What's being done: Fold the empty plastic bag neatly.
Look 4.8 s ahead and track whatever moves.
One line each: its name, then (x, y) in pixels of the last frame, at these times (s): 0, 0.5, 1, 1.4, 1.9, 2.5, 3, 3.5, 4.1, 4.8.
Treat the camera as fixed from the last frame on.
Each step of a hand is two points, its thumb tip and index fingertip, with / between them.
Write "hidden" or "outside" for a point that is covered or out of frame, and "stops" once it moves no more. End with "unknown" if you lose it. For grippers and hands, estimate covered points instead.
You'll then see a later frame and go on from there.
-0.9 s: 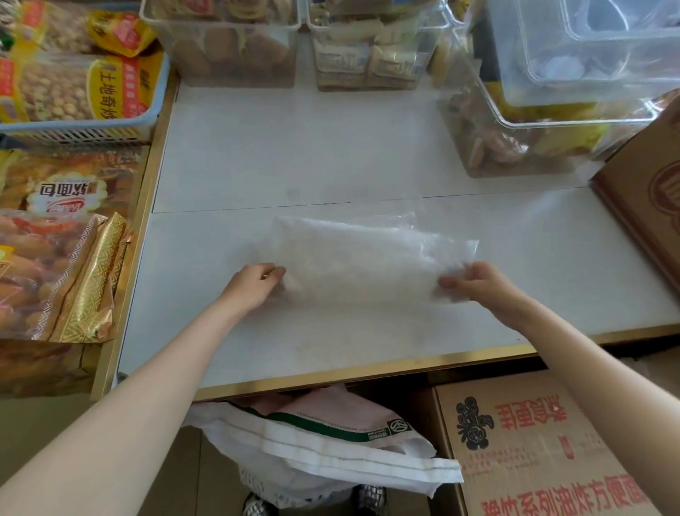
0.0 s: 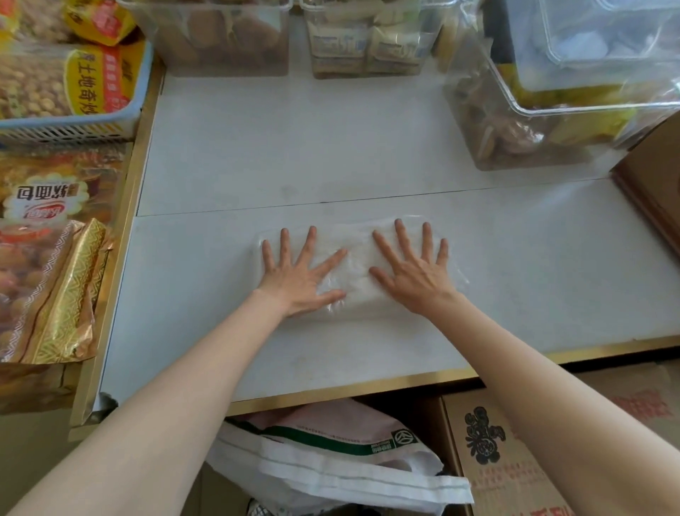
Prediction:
translucent white plastic bag: (359, 268) (352, 270) (343, 286) (354, 301) (454, 82) (393, 279) (395, 292) (391, 284) (541, 235) (609, 243)
left hand: (344, 290)/(342, 245) (348, 288)/(346, 245) (270, 267)/(254, 234) (301, 268)/(273, 270) (407, 93)/(415, 43) (378, 277)/(369, 228) (389, 316)/(397, 264) (363, 284)/(349, 249) (455, 219)/(453, 194) (578, 272)/(587, 248)
right hand: (372, 266)/(378, 229) (369, 271)/(377, 233) (375, 278)/(392, 263) (359, 288)/(376, 244) (492, 102)/(479, 79) (424, 286)/(420, 301) (395, 322)/(417, 247) (401, 284)/(436, 231) (578, 259)/(601, 234) (580, 286)/(640, 252)

